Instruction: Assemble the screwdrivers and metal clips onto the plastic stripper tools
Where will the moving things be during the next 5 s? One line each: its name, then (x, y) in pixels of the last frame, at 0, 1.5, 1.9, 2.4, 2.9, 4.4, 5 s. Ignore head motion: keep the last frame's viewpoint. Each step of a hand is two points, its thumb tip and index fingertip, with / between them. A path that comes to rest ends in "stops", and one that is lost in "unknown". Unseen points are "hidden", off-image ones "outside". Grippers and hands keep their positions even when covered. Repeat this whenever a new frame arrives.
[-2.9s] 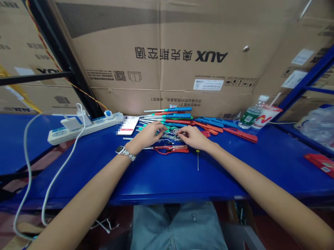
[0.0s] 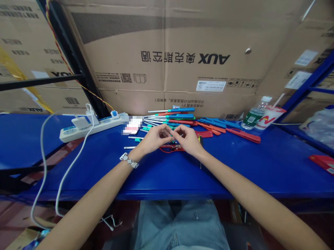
green plastic trigger: (171, 134) (166, 145) (167, 148) (169, 148) (169, 147) stops
left hand: (175, 139)/(172, 135) (164, 145)/(165, 146) (164, 147)/(165, 148) (166, 147)/(167, 148) (166, 147)/(168, 147) (164, 149)/(164, 153) (163, 148)/(163, 152)
right hand: (170, 131)/(174, 135) (177, 143)/(175, 137) (175, 145)/(175, 142) (174, 146)/(174, 143) (167, 149)/(171, 149) (170, 145)/(170, 146) (169, 147)/(171, 149)

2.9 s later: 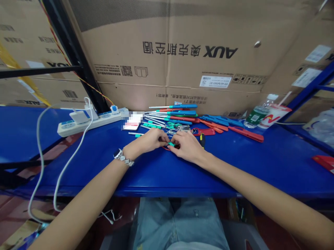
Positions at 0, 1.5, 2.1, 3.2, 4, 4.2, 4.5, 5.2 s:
red plastic handle cover: (204, 131) (204, 131) (204, 131) (206, 126) (181, 130) (177, 132) (176, 137) (177, 141)
left hand: (167, 144)/(170, 144) (166, 146)/(165, 150) (165, 145)/(165, 149) (200, 132)/(200, 128) (177, 128)/(175, 128) (173, 131)/(172, 134) (173, 143)/(173, 136) (174, 149)/(171, 143)
right hand: (169, 146)/(172, 146) (172, 143)/(171, 144) (170, 144)/(172, 146) (202, 131)/(200, 130) (183, 131)/(180, 132) (178, 135)/(173, 133) (177, 141)/(172, 135) (179, 146)/(176, 140)

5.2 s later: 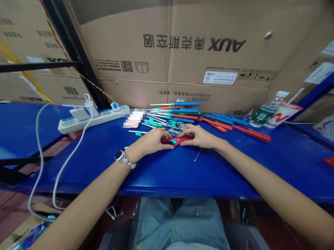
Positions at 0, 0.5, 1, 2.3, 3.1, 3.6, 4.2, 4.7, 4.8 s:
red utility lighter body with metal tube: (174, 144) (175, 145) (175, 145) (176, 125) (167, 129) (168, 127) (148, 126) (154, 129) (156, 130)
green plastic trigger: (173, 142) (173, 143) (173, 144) (181, 125) hidden hidden hidden hidden hidden
red plastic handle cover: (178, 140) (179, 142) (178, 144) (183, 127) (153, 143) hidden hidden hidden hidden
left hand: (175, 148)/(172, 142) (175, 150)/(173, 142) (174, 149)/(173, 140) (183, 103)/(184, 117) (185, 116)/(175, 125) (177, 123)/(175, 129) (151, 124)/(148, 129) (158, 127)/(152, 133) (160, 129)/(154, 135)
right hand: (180, 145)/(177, 139) (179, 147)/(179, 144) (178, 147)/(179, 144) (180, 124)/(183, 134) (181, 110)/(182, 117) (178, 113)/(180, 119) (160, 127)/(159, 126) (179, 120)/(180, 118) (186, 122)/(186, 120)

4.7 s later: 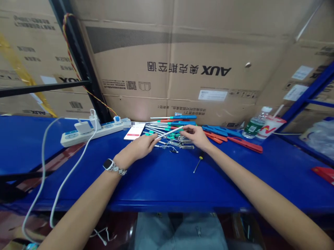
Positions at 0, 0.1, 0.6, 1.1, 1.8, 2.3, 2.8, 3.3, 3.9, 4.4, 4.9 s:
red utility lighter body with metal tube: (153, 141) (156, 142) (159, 144) (163, 147) (168, 140) (173, 139) (176, 139) (170, 149) (173, 159) (175, 157) (165, 157)
green plastic trigger: hidden hidden hidden hidden (164, 140) (170, 140) (176, 140) (173, 149) (169, 160) (166, 158) (164, 156)
red plastic handle cover: hidden hidden hidden (135, 155) (161, 143) (167, 141) (172, 142) (172, 150) (179, 157) (182, 156) (170, 156)
green plastic collar: (183, 128) (187, 132) (185, 136) (170, 145) (175, 137) (181, 135) (188, 130) (162, 145) hidden hidden hidden
black and yellow screwdriver: (200, 159) (200, 159) (200, 159) (200, 159) (200, 159) (200, 159) (200, 159) (200, 159) (200, 159) (207, 152) (188, 121)
left hand: (159, 140)/(153, 146) (161, 142)/(155, 148) (166, 145)/(161, 151) (167, 147)/(168, 141) (167, 146)/(168, 133) (167, 145)/(163, 147) (178, 144)/(175, 150) (165, 152)/(157, 162) (178, 166)/(174, 155) (182, 158)/(178, 159) (170, 145)/(168, 149)
right hand: (178, 132)/(179, 131) (185, 135)/(185, 132) (186, 137)/(185, 137) (168, 140)/(175, 147) (174, 130)/(179, 142) (182, 129)/(183, 133) (179, 131)/(177, 138) (173, 148)/(174, 149) (191, 147)/(187, 143) (200, 153)/(202, 138) (182, 124)/(185, 120)

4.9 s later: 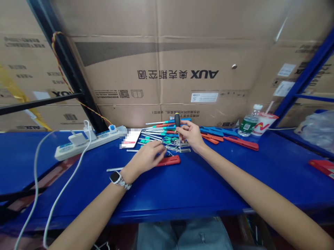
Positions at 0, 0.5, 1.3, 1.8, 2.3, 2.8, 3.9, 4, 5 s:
black and yellow screwdriver: (178, 126) (172, 137) (185, 132) (187, 131) (184, 132) (184, 132) (185, 134) (185, 134) (187, 133)
left hand: (165, 150)/(164, 154) (157, 145)/(156, 151) (167, 153)/(165, 154) (166, 152)/(163, 156) (166, 153)/(162, 157) (165, 152)/(162, 157) (180, 163)/(177, 160) (180, 163)/(177, 160) (176, 157)/(175, 160)
right hand: (175, 128)/(178, 123) (168, 139)/(172, 135) (177, 131)/(183, 127) (178, 130)/(185, 127) (176, 132)/(184, 129) (176, 132)/(183, 129) (177, 135)/(182, 135) stops

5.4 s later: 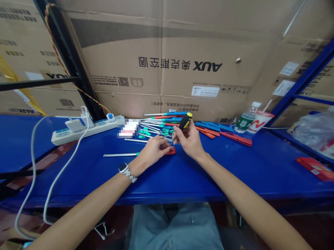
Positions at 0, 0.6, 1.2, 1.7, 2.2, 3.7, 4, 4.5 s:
black and yellow screwdriver: (184, 124) (183, 124) (180, 126) (181, 126) (178, 128) stops
left hand: (172, 147)/(170, 151) (174, 155)/(171, 149) (174, 154)/(172, 150) (174, 154)/(172, 150) (169, 139)/(168, 137) (187, 113)/(184, 119) (185, 113)/(190, 116) (182, 115)/(185, 115)
right hand: (174, 128)/(178, 127) (174, 128)/(180, 128) (171, 130)/(178, 130) (170, 131)/(176, 129) (167, 132)/(174, 137) (165, 136)/(172, 132) (171, 135)/(175, 136) (170, 133)/(176, 135)

